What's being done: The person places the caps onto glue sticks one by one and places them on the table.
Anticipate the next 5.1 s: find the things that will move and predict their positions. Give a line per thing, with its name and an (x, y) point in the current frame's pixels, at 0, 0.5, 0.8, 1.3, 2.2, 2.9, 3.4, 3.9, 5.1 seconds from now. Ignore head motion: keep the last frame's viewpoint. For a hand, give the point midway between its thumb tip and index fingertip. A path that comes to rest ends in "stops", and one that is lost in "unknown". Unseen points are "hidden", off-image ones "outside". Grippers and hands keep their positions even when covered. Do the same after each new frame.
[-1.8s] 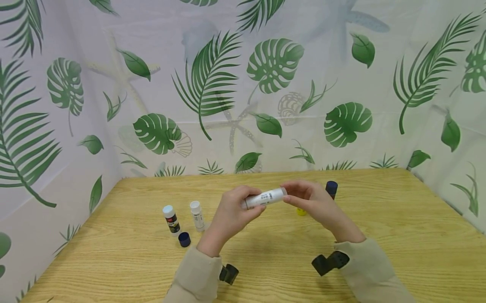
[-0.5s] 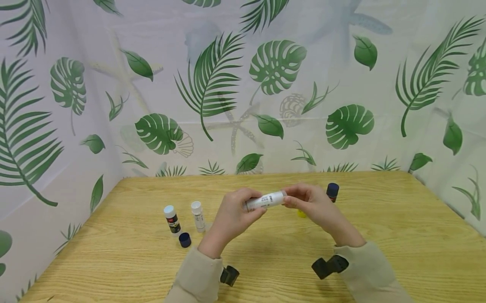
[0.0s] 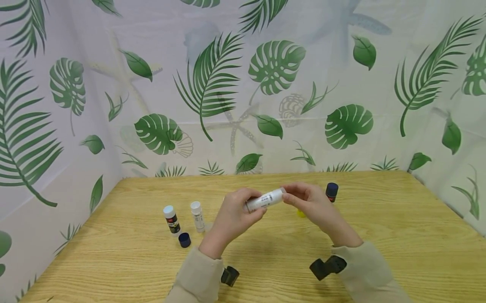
white glue stick with clear cap: (265, 200) (267, 200) (269, 201) (270, 201) (269, 199) (270, 200) (268, 196) (265, 187) (280, 201)
right hand: (284, 189) (285, 186) (285, 185) (284, 186) (281, 187) (279, 188) (277, 184) (273, 177) (285, 189)

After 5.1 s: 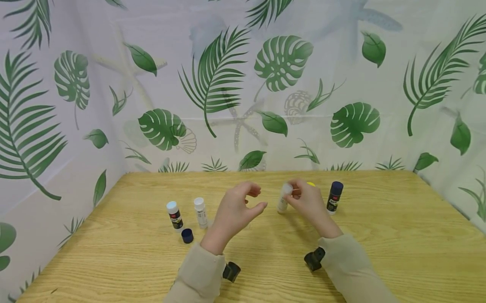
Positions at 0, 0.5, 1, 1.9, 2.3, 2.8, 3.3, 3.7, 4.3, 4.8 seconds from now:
left hand: (270, 193) (270, 194) (270, 193) (269, 195) (267, 197) (272, 212) (268, 211) (252, 195) (243, 194) (242, 196)
right hand: (289, 187) (288, 188) (287, 187) (288, 183) (287, 179) (283, 191) (282, 199) stops

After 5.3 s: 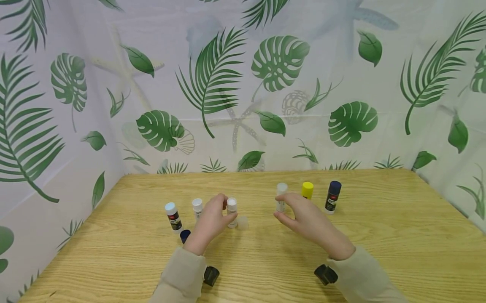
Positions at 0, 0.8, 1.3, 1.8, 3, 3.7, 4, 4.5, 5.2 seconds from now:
white glue stick: (232, 212) (232, 214) (232, 215) (231, 207) (227, 198) stops
left hand: (242, 204) (242, 207) (242, 206) (242, 200) (239, 192) (240, 189) (241, 188) (244, 193) (242, 194)

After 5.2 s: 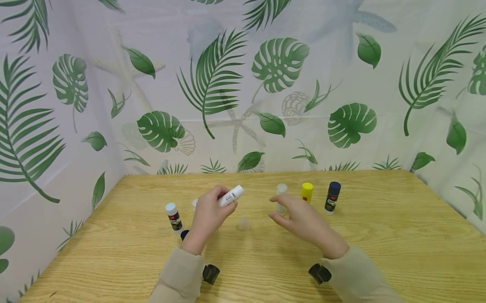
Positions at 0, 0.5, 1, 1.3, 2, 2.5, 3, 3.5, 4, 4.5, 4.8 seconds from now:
clear plastic glue stick cap: (244, 223) (244, 223) (244, 223) (244, 223) (252, 228) (255, 232) (257, 233) (257, 234) (258, 229) (260, 215) (258, 208)
right hand: (274, 203) (256, 197) (250, 214) (248, 222) (253, 221) (258, 224) (260, 226) (261, 226) (262, 219) (265, 211) (265, 203)

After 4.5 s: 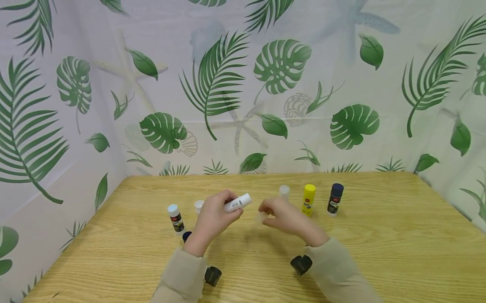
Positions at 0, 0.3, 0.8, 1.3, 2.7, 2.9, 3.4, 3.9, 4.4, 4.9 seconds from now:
clear plastic glue stick cap: (262, 217) (260, 210) (259, 198) stops
right hand: (267, 212) (267, 204) (267, 195) (267, 195) (264, 197) stops

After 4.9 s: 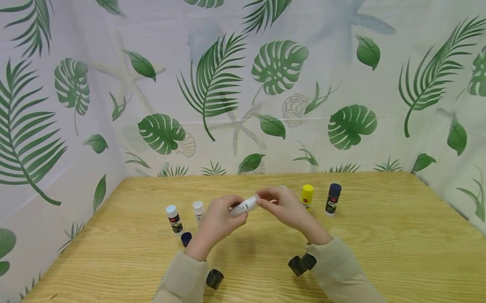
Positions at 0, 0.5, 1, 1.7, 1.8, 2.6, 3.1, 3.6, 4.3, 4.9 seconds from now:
white glue stick: (244, 206) (247, 209) (246, 206) (245, 203) (245, 203) (254, 177) (258, 192) (257, 199) (256, 206) (257, 206)
clear plastic glue stick cap: (254, 200) (254, 200) (253, 197) (250, 194) (250, 194) (256, 163) (258, 181) (256, 190) (256, 197) (255, 196)
left hand: (254, 204) (258, 207) (256, 204) (255, 201) (255, 201) (264, 175) (267, 188) (266, 196) (264, 202) (265, 200)
right hand: (261, 195) (261, 193) (265, 190) (285, 197) (286, 197) (286, 199) (285, 201) (284, 203) (282, 209) (280, 218)

